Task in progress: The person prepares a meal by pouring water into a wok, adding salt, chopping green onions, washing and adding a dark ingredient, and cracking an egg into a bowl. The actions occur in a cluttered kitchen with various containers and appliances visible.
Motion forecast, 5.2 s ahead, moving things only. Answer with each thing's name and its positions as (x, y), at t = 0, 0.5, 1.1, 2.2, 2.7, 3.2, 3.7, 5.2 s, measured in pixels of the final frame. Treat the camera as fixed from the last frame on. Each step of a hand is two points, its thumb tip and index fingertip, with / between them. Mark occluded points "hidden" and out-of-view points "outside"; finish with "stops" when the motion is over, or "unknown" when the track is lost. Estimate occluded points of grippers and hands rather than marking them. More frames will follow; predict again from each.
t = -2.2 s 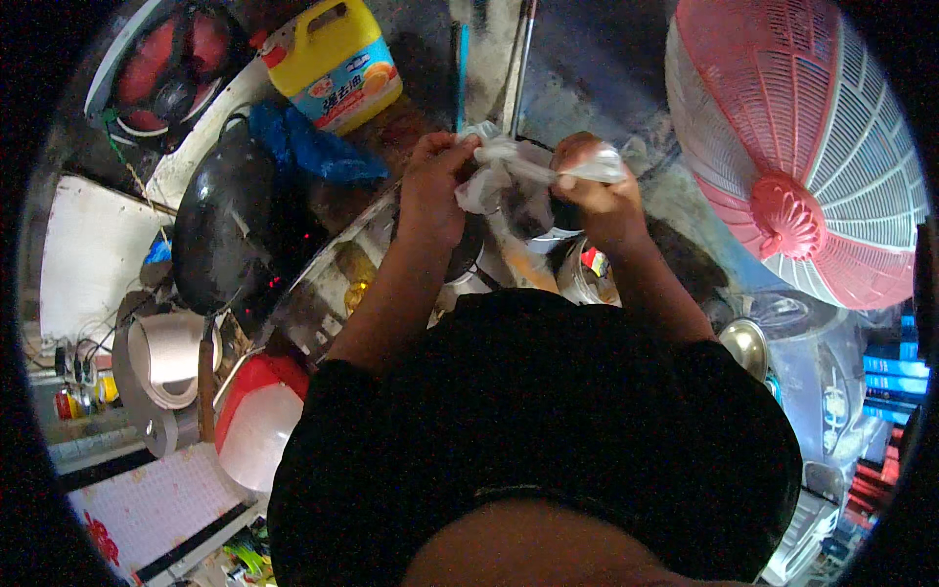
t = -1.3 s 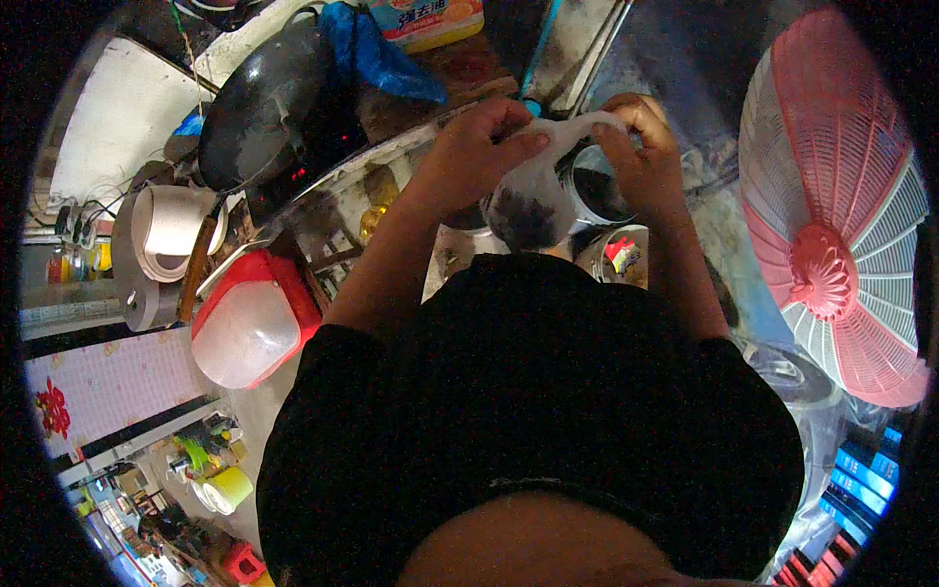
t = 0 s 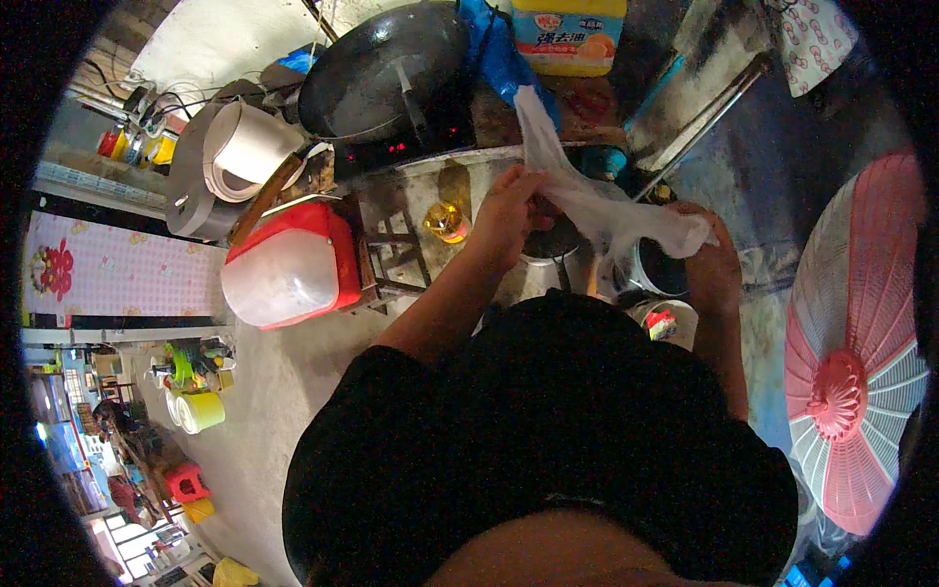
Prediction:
translucent white plastic bag: (602, 213) (594, 241) (635, 275) (670, 291) (685, 327) (721, 327) hidden hidden
dark clump of dried seaweed: hidden hidden hidden (701, 309) (721, 420) (718, 428) (688, 234) (280, 40)
left hand: (545, 172)/(546, 173) (590, 186)/(595, 171) (632, 212)/(645, 217) (659, 222)/(666, 232) (709, 288)/(707, 296) (723, 374)/(723, 352) (704, 253)/(700, 213) (276, 39)/(283, 13)
right hand: (691, 239)/(677, 224) (620, 263)/(609, 230) (656, 262)/(647, 248) (707, 327)/(704, 288) (738, 426)/(742, 415) (734, 434)/(738, 424) (719, 252)/(715, 227) (289, 12)/(290, 9)

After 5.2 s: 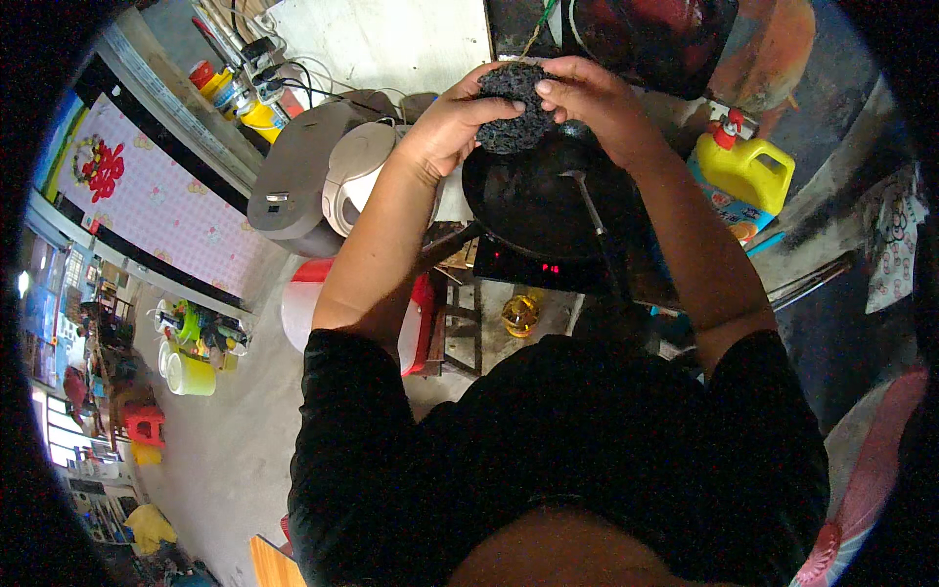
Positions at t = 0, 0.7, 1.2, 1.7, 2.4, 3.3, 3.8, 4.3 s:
dark clump of dried seaweed: (514, 109) (530, 117) (519, 123) (489, 146) (304, 460) (184, 377) (175, 262) (235, 154)
left hand: (517, 108)/(523, 74) (518, 72)/(534, 73) (532, 103)/(529, 81) (490, 126)/(496, 104) (271, 430)/(277, 426) (174, 367)/(173, 367) (167, 250)/(173, 254) (232, 147)/(234, 146)
right hand: (544, 85)/(534, 75) (561, 90)/(552, 83) (545, 104)/(542, 96) (515, 130)/(512, 112) (316, 470)/(279, 468) (202, 346)/(198, 344) (210, 256)/(212, 254) (248, 163)/(252, 161)

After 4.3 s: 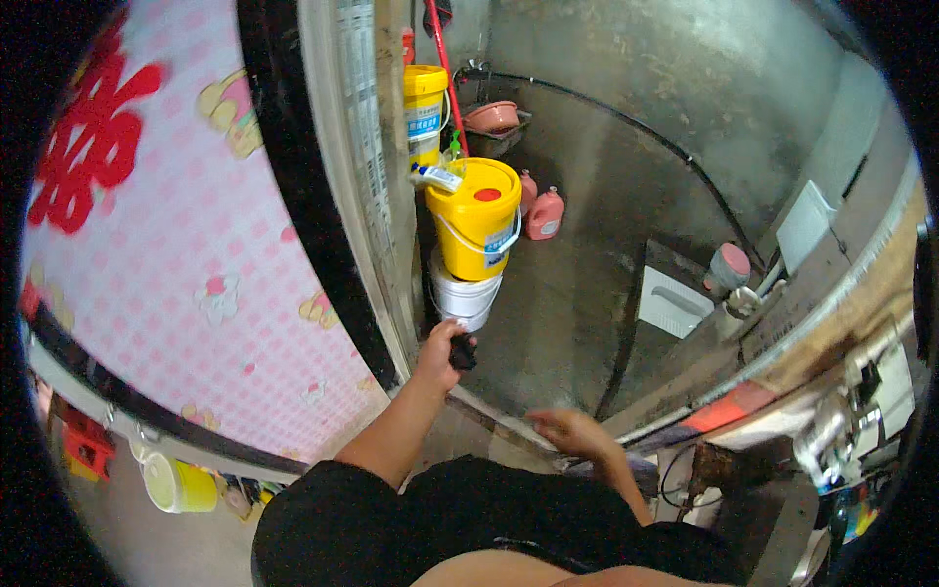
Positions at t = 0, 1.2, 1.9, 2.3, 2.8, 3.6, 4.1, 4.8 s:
dark clump of dried seaweed: (462, 352) (502, 105) (479, 98) stops
left hand: (457, 326)/(456, 322) (496, 93)/(494, 93) (472, 92)/(471, 92) (474, 91)/(473, 91) (478, 101)/(482, 101) (471, 102)/(467, 93) (470, 105)/(477, 105) (476, 94)/(478, 96)
right hand: (537, 434)/(530, 418) (649, 213)/(649, 218) (494, 52)/(488, 54) (464, 62)/(461, 66) (469, 58)/(464, 66) (479, 99)/(472, 97) stops

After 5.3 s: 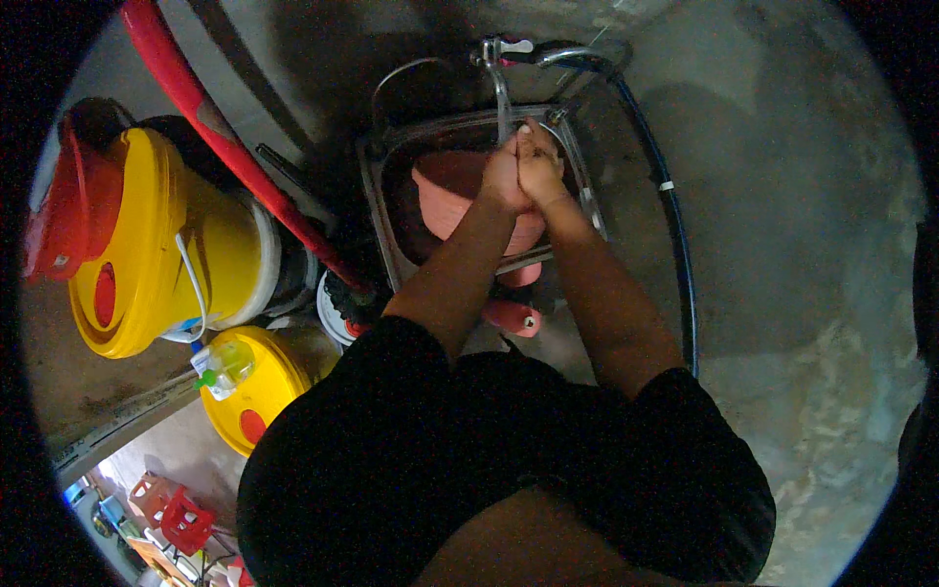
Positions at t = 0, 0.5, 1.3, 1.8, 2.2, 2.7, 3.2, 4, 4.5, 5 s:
dark clump of dried seaweed: (506, 157) (509, 164) (488, 159) (457, 305) (358, 439) (273, 582) (230, 568) (184, 550) (155, 540) (163, 562)
left hand: (518, 135)/(536, 132) (477, 133)/(503, 140) (480, 131)/(491, 141) (448, 278)/(460, 272) (330, 434)/(349, 424) (260, 586)/(259, 577) (220, 574)/(215, 565) (186, 548)/(187, 544) (154, 541)/(157, 539) (164, 562)/(167, 564)
right hand: (521, 132)/(528, 121) (551, 50)/(539, 41) (530, 127)/(534, 113) (466, 309)/(457, 282) (370, 426)/(358, 419) (262, 578)/(257, 577) (225, 562)/(224, 555) (183, 557)/(184, 549) (150, 536)/(153, 537) (161, 560)/(163, 559)

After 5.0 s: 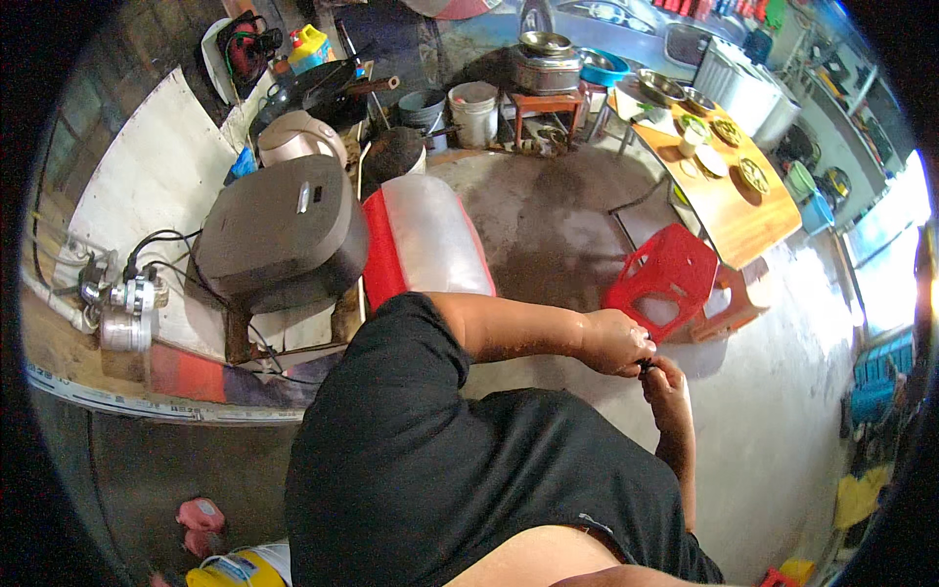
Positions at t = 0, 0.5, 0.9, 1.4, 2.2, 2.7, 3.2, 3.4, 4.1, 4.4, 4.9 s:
dark clump of dried seaweed: (646, 362) (577, 155) (536, 94) (454, 32) (319, 51) (306, 66) (303, 75) (300, 74) stops
left hand: (634, 371)/(635, 354) (581, 154)/(589, 152) (535, 100)/(534, 76) (454, 36)/(446, 40) (324, 52)/(317, 61) (306, 66)/(292, 73) (290, 80)/(282, 86) (295, 67)/(287, 75) (291, 81)/(280, 95) (290, 76)/(281, 86) (290, 66)/(286, 84)
right hand: (648, 369)/(638, 373) (639, 156)/(629, 160) (542, 94)/(537, 100) (459, 30)/(457, 34) (323, 48)/(324, 55) (307, 55)/(308, 63) (309, 64)/(306, 65) (307, 73)/(303, 70) (300, 64)/(301, 70) (301, 73)/(304, 77) (305, 73)/(303, 81)

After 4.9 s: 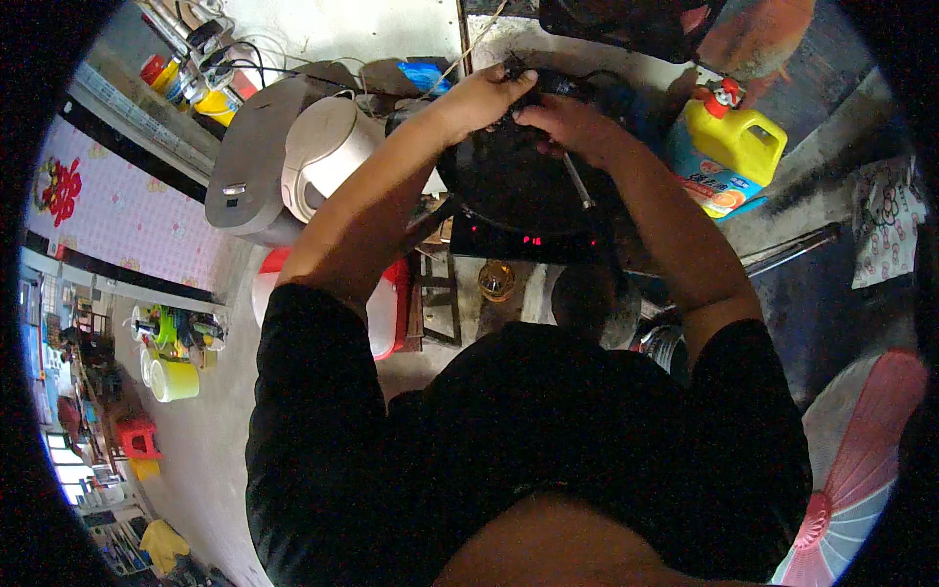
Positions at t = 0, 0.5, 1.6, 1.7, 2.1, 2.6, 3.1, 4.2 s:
dark clump of dried seaweed: (515, 94) (505, 95) (491, 98) (481, 98) (513, 109) (515, 105) (520, 130) (507, 129)
left hand: (534, 77)/(525, 87) (488, 74)/(490, 75) (466, 94)/(476, 73) (458, 89)/(462, 76) (520, 128)/(525, 102) (494, 106)/(486, 100) (492, 144)/(512, 122) (488, 137)/(511, 115)
right hand: (521, 115)/(522, 119) (543, 115)/(540, 108) (516, 109)/(527, 100) (526, 98)/(534, 90) (517, 119)/(513, 105) (523, 106)/(526, 98) (539, 135)/(529, 123) (535, 104)/(536, 91)

